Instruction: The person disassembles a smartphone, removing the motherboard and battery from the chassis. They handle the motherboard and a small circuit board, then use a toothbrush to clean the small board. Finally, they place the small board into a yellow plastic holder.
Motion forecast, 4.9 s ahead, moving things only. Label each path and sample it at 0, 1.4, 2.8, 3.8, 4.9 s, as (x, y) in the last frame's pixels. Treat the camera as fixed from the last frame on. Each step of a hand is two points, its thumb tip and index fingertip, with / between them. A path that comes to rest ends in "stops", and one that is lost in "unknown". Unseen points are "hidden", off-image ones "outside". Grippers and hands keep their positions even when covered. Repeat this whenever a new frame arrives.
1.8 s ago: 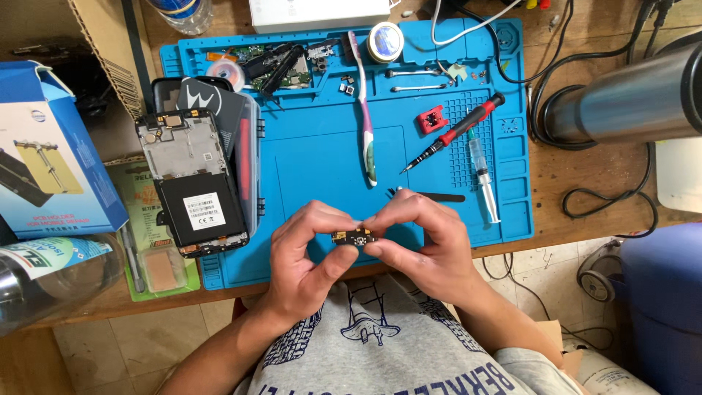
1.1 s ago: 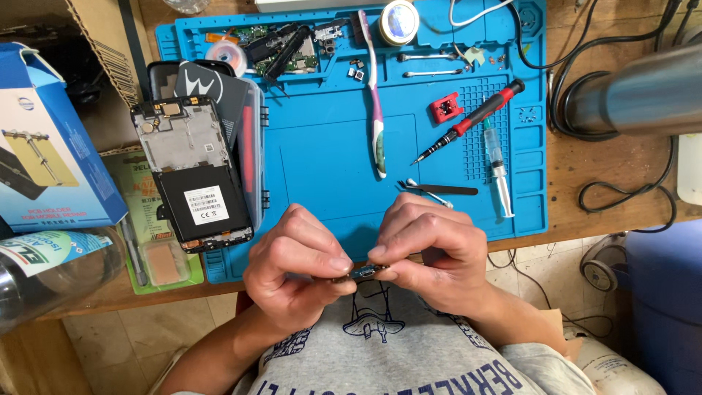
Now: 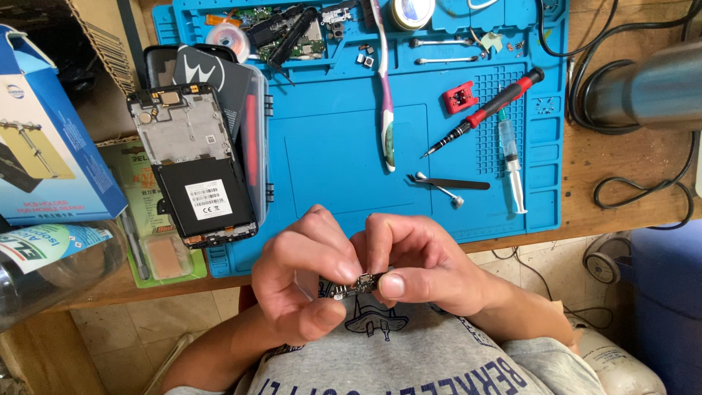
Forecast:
small black circuit board: (355, 286) (355, 284) (369, 267) (377, 250) (367, 229)
black curved tweezers: (453, 183) (453, 183) (453, 183) (453, 183) (472, 185)
left hand: (338, 314)/(344, 274) (337, 311)/(338, 278) (337, 288)/(343, 274) (353, 268)/(351, 260) (349, 252)/(343, 250)
right hand: (385, 289)/(387, 284) (387, 292)/(382, 281) (380, 253)/(392, 261) (481, 206)/(505, 204) (453, 200)/(471, 174)

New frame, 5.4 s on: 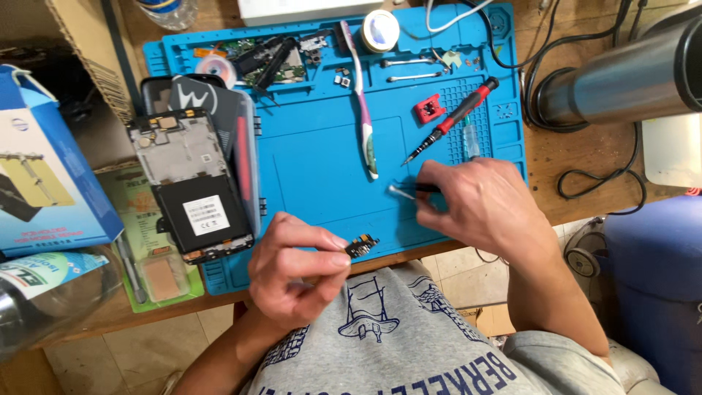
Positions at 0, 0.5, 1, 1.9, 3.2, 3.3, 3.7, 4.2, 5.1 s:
small black circuit board: (360, 246) (360, 268) (371, 264) (371, 274) (385, 254) (383, 229) (388, 204) (387, 201) hidden
black curved tweezers: (426, 188) (337, 129) (380, 136) (345, 222) (390, 205) (446, 167) (475, 131) (470, 141) (361, 148)
white cotton swab: (403, 193) (281, 152) (281, 152) hidden hidden hidden hidden hidden hidden
pink and white toothbrush: (362, 101) (362, 101) (363, 99) (314, 196) (276, 179) stops
red and black screwdriver: (452, 120) (452, 120) (452, 120) (452, 120) (452, 120) (452, 120) (456, 124) (449, 134) (372, 136)
left hand: (347, 266)/(342, 267) (339, 306)/(351, 289) (351, 300)/(362, 281) (353, 304)/(360, 293) (369, 287)/(371, 271) (376, 260)/(376, 249) (374, 216)/(383, 216) (380, 217)/(383, 213) (382, 231)/(383, 222)
right hand: (426, 208)/(435, 198) (348, 140)/(327, 136) (365, 146)/(393, 140) (339, 234)/(352, 226) (378, 209)/(372, 200) (429, 175)/(424, 174) (474, 141)/(472, 115) (457, 153)/(463, 134) (374, 158)/(373, 126)

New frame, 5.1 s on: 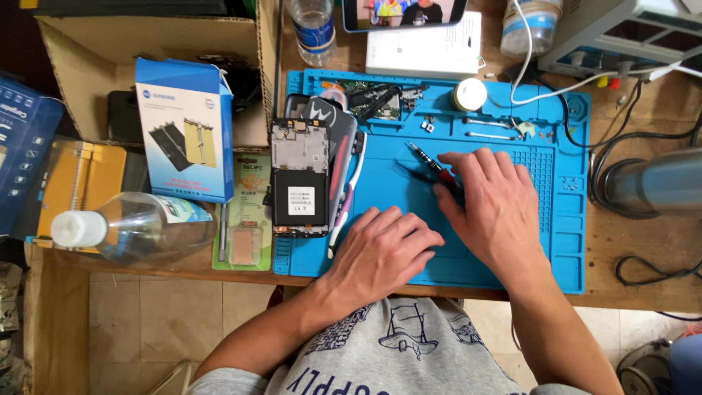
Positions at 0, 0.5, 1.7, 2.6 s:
blue and white Sunshine box: (184, 132) (184, 132) (213, 102) (410, 222)
left hand: (433, 254)/(437, 246) (416, 249)/(421, 219) (420, 279)/(432, 257) (384, 263)/(425, 235)
right hand: (439, 193)/(445, 165) (340, 209)/(337, 193) (249, 129)/(125, 104) (415, 296)/(389, 204)

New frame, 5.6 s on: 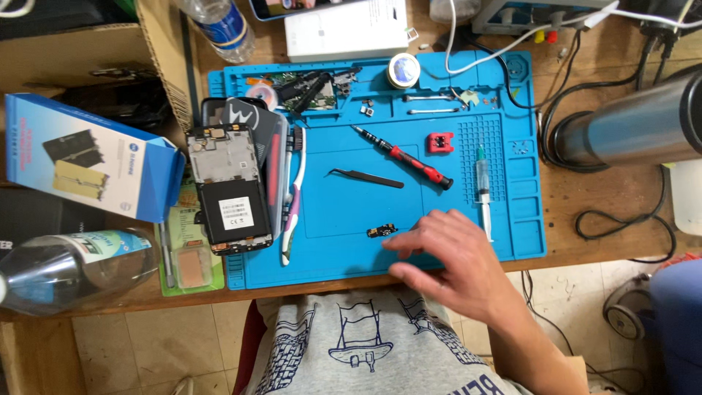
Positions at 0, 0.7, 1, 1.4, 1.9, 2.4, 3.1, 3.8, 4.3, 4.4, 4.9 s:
yellow circuit board holder: hidden hidden (215, 322) (373, 235) (371, 230) (371, 220) (376, 242) (367, 253) (373, 260) stops
right hand: (393, 275)/(389, 256) (389, 268)/(388, 237) (358, 390)/(348, 261) (389, 286)/(365, 269) (391, 265)/(374, 237) (429, 240)/(430, 231) (429, 259)/(432, 243) (388, 287)/(390, 274) (381, 264)/(393, 254) (381, 265)/(395, 254) (382, 288)/(384, 275)

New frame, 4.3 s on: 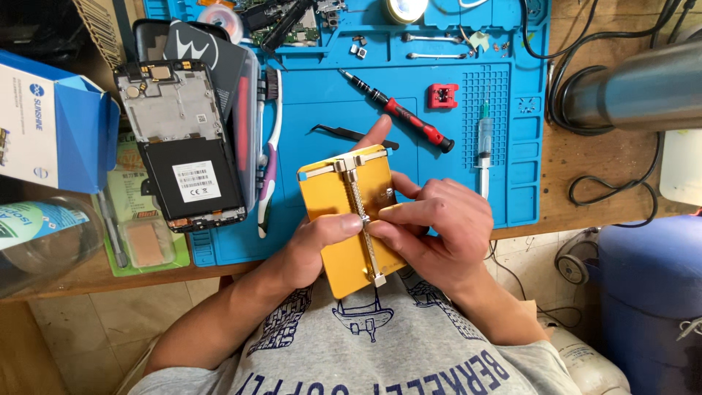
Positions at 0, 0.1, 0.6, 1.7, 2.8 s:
yellow circuit board holder: (355, 221) (357, 220) (352, 216) (340, 208) (320, 204)
left hand: (357, 221)/(386, 183) (360, 227)/(387, 204) (360, 218)/(378, 121) (311, 203)/(364, 117) (309, 260)/(318, 130)
right hand: (373, 234)/(387, 220) (374, 236)/(390, 221) (373, 259)/(376, 245) (368, 271)/(381, 251) (353, 236)/(377, 233)

